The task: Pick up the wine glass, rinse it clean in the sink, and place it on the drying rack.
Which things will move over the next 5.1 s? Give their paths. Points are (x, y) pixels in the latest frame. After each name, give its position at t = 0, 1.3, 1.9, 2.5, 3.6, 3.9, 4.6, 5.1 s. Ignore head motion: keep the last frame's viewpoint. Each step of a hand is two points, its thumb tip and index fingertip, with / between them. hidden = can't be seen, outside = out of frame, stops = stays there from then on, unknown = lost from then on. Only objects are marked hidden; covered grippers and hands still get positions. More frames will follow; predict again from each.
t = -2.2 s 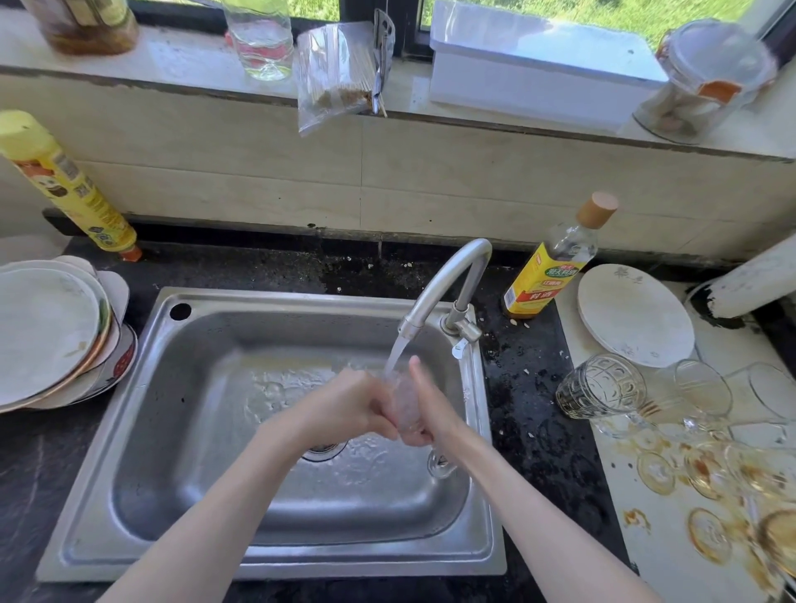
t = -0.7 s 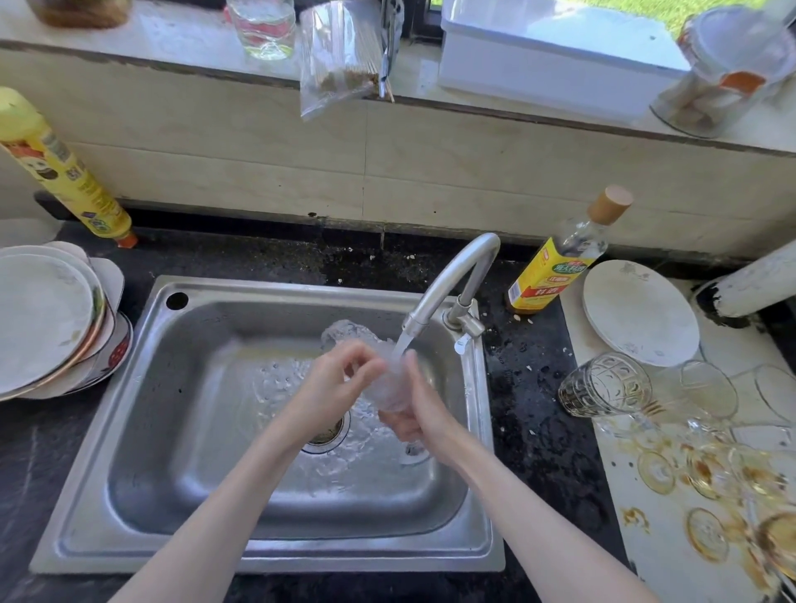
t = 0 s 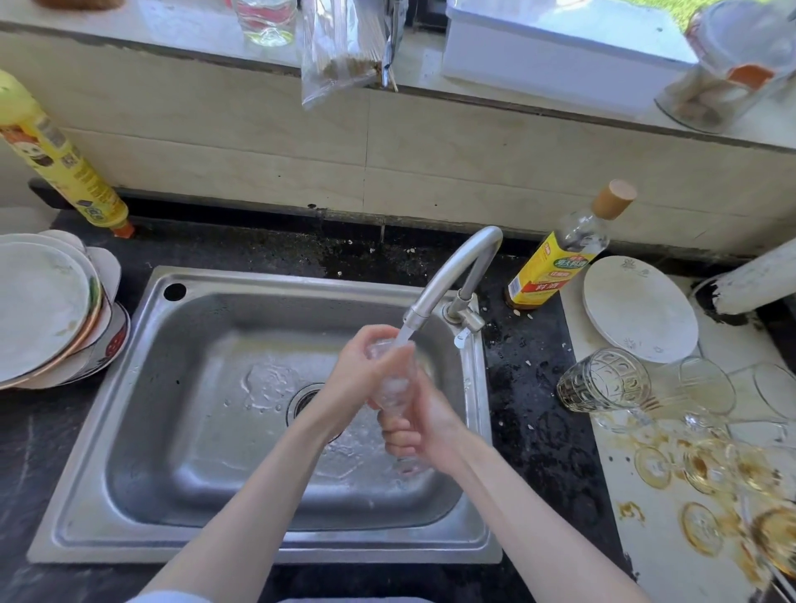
small clear wine glass: (394, 392) (362, 373) (388, 369) (389, 373) (395, 358) (385, 365) (406, 387) (495, 472)
left hand: (416, 343)/(402, 333) (343, 320)/(352, 340) (411, 387)/(396, 330) (409, 395)/(393, 342) (412, 379)/(395, 333) (411, 381)/(377, 338) (402, 416)/(380, 368) (424, 493)/(424, 419)
right hand: (411, 343)/(376, 404) (392, 372)/(380, 390) (390, 388)/(382, 380) (445, 346)/(437, 343) (496, 310)/(478, 314) (411, 391)/(394, 413) (410, 366)/(402, 370) (471, 452)/(472, 460)

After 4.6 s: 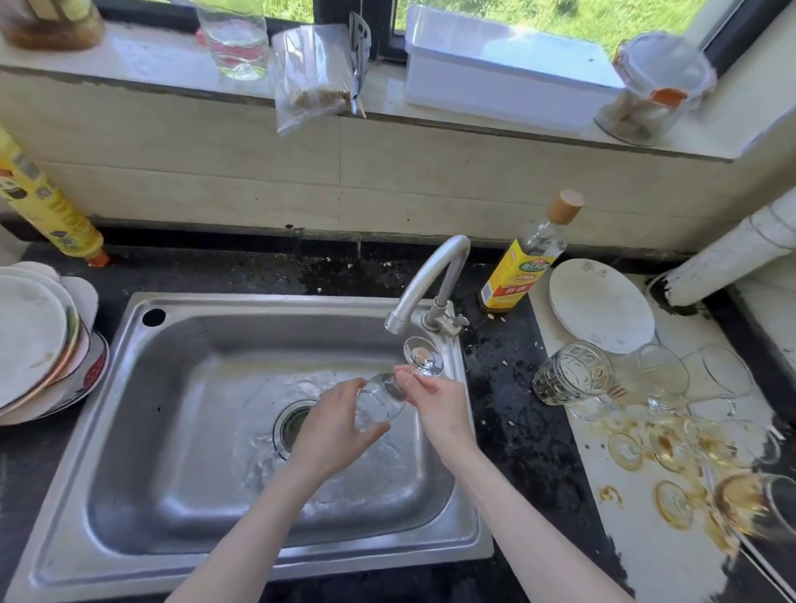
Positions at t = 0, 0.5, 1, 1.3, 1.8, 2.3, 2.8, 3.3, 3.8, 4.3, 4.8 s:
small clear wine glass: (391, 389) (478, 460) outside hidden hidden hidden hidden hidden hidden hidden hidden
left hand: (389, 420)/(364, 377) (414, 490)/(409, 421) outside unknown
right hand: (393, 371)/(386, 374) (455, 447)/(458, 455) outside unknown

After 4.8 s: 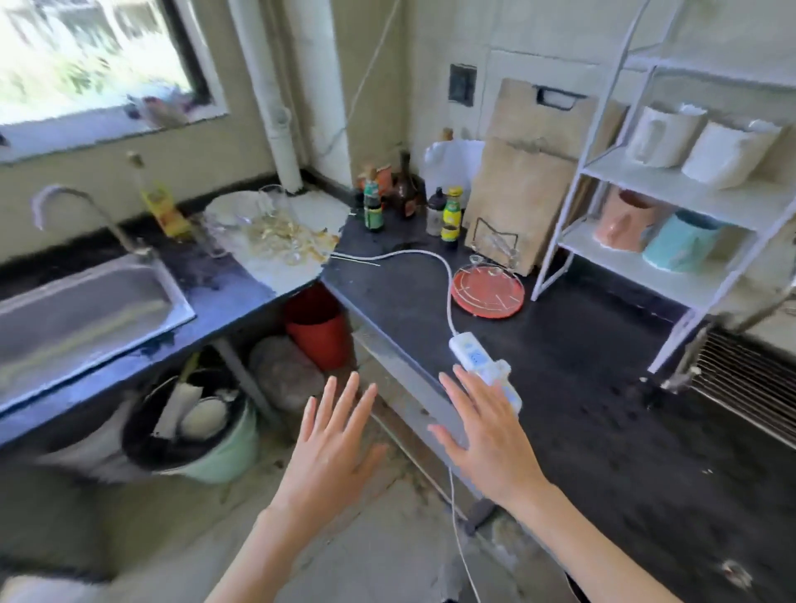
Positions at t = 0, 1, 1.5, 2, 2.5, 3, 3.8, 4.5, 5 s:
larger clear wine glass: (313, 239) (313, 239) (313, 239) (293, 250) (151, 277) (107, 321) (113, 318) (123, 318) (121, 307)
left hand: (383, 446)/(367, 398) (156, 277)/(154, 267) (166, 233)/(173, 225) (206, 238)/(194, 224) (139, 250)/(109, 230) (81, 287)/(56, 277) (96, 280)/(71, 275) (92, 268)/(106, 280) (73, 265)/(81, 279)
right hand: (432, 409)/(442, 389) (223, 252)/(231, 227) (265, 217)/(291, 194) (253, 226)/(268, 206) (103, 238)/(118, 229) (106, 253)/(123, 252) (146, 282)/(152, 263) (97, 269)/(97, 285) (93, 257)/(74, 274)

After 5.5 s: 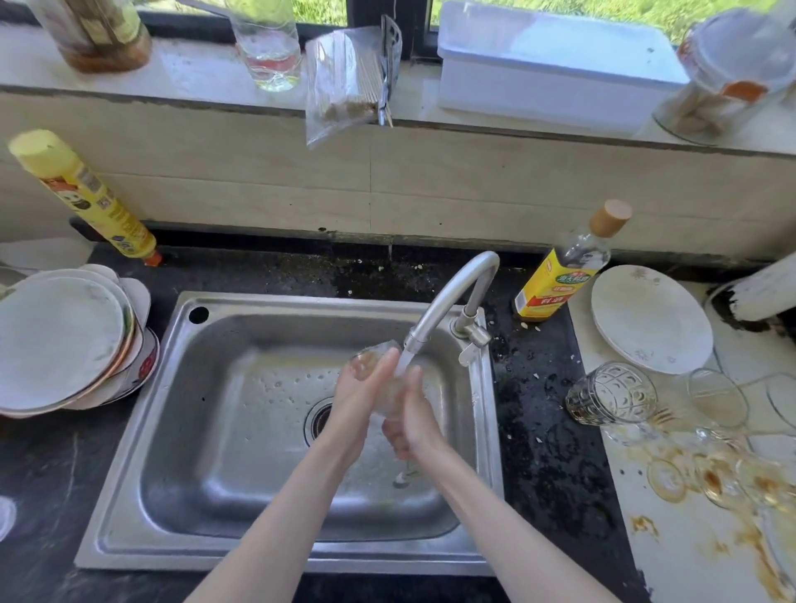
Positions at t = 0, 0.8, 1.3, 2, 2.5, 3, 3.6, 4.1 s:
larger clear wine glass: (387, 393) (389, 388) (399, 397) (419, 386) (415, 393) (413, 397) (416, 398) (410, 386)
left hand: (401, 351)/(392, 358) (403, 351)/(391, 356) (403, 356)/(396, 354) (395, 386)/(399, 358) (383, 396)/(386, 382) (398, 423)/(409, 413) (408, 419)/(412, 415) (415, 389)/(401, 389)
right hand: (414, 359)/(369, 407) (413, 355)/(363, 399) (424, 360)/(396, 421) (442, 347)/(397, 361) (419, 351)/(427, 392) (411, 342)/(404, 396) (430, 351)/(402, 402) (416, 358)/(394, 373)

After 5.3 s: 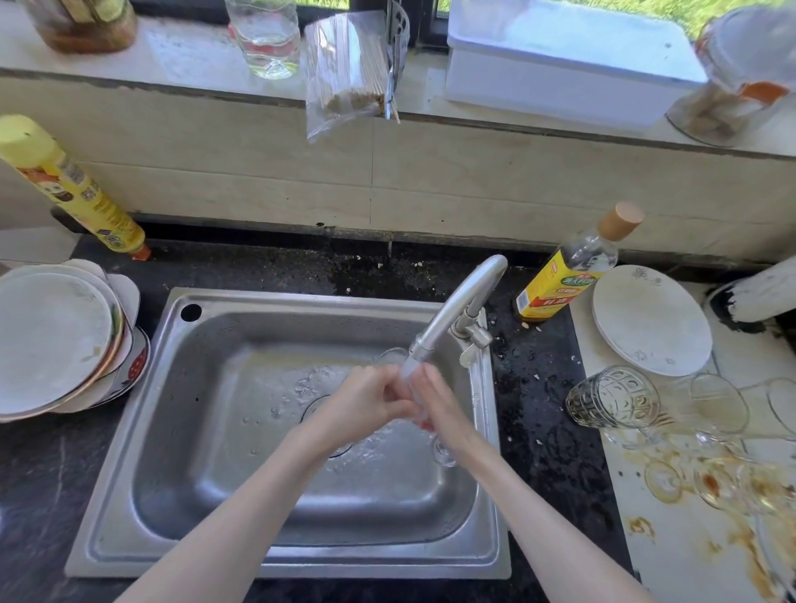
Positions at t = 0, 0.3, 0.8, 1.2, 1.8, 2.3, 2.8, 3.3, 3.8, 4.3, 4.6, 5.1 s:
larger clear wine glass: (414, 393) (420, 399) (408, 388) (412, 394) (418, 409) (422, 405) (410, 409) (427, 405) (421, 417) (423, 409) (420, 419) (419, 416)
left hand: (420, 411)/(413, 405) (420, 425)/(414, 420) (407, 392)/(396, 389) (418, 394)/(409, 396) (411, 418)/(410, 428) (416, 386)/(408, 404) (404, 353)/(380, 393) (428, 380)/(416, 403) (405, 439)/(421, 440) (419, 433)/(409, 424) (406, 445)/(410, 441) (399, 440)/(403, 439)
right hand: (417, 365)/(391, 378) (425, 352)/(382, 390) (424, 362)/(388, 370) (427, 357)/(391, 376) (430, 359)/(399, 411) (441, 364)/(395, 402) (426, 365)/(398, 434) (447, 362)/(414, 410) (437, 363)/(389, 396) (431, 373)/(403, 402) (426, 360)/(390, 411) (427, 368)/(385, 408)

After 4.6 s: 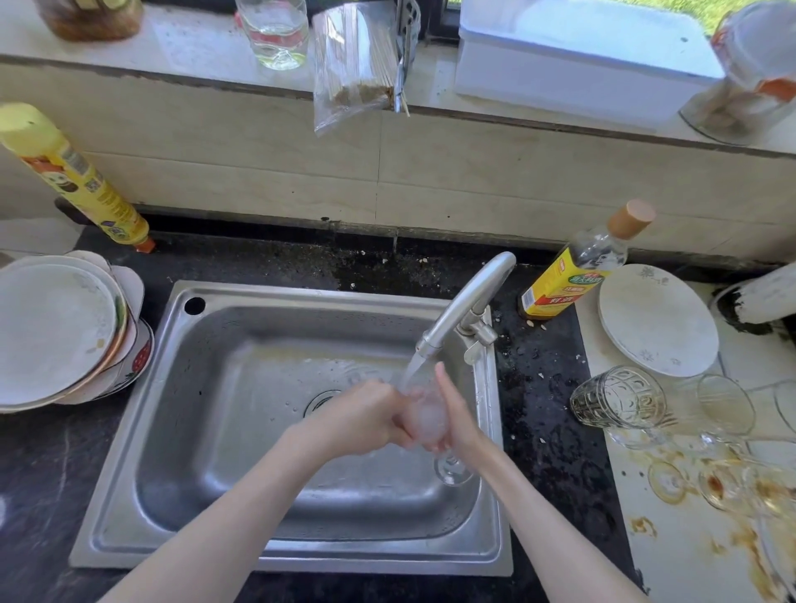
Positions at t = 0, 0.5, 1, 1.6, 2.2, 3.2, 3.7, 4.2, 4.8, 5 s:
larger clear wine glass: (425, 416) (424, 413) (419, 409) (400, 402) (393, 375) (368, 383) (387, 370) (413, 388) (405, 387) (404, 389)
left hand: (411, 442)/(415, 438) (404, 437)/(407, 436) (413, 433)/(395, 414) (399, 377)/(392, 399) (403, 348)/(402, 358) (351, 344)/(371, 380) (410, 369)/(374, 345) (432, 416)/(406, 354) (421, 411)/(398, 351) (422, 415)/(396, 354)
right hand: (432, 357)/(395, 408) (433, 365)/(389, 405) (429, 369)/(393, 396) (418, 372)/(380, 390) (417, 356)/(369, 384) (406, 378)/(395, 370) (424, 419)/(414, 427) (438, 405)/(430, 413) (447, 384)/(435, 388) (468, 361)/(460, 363)

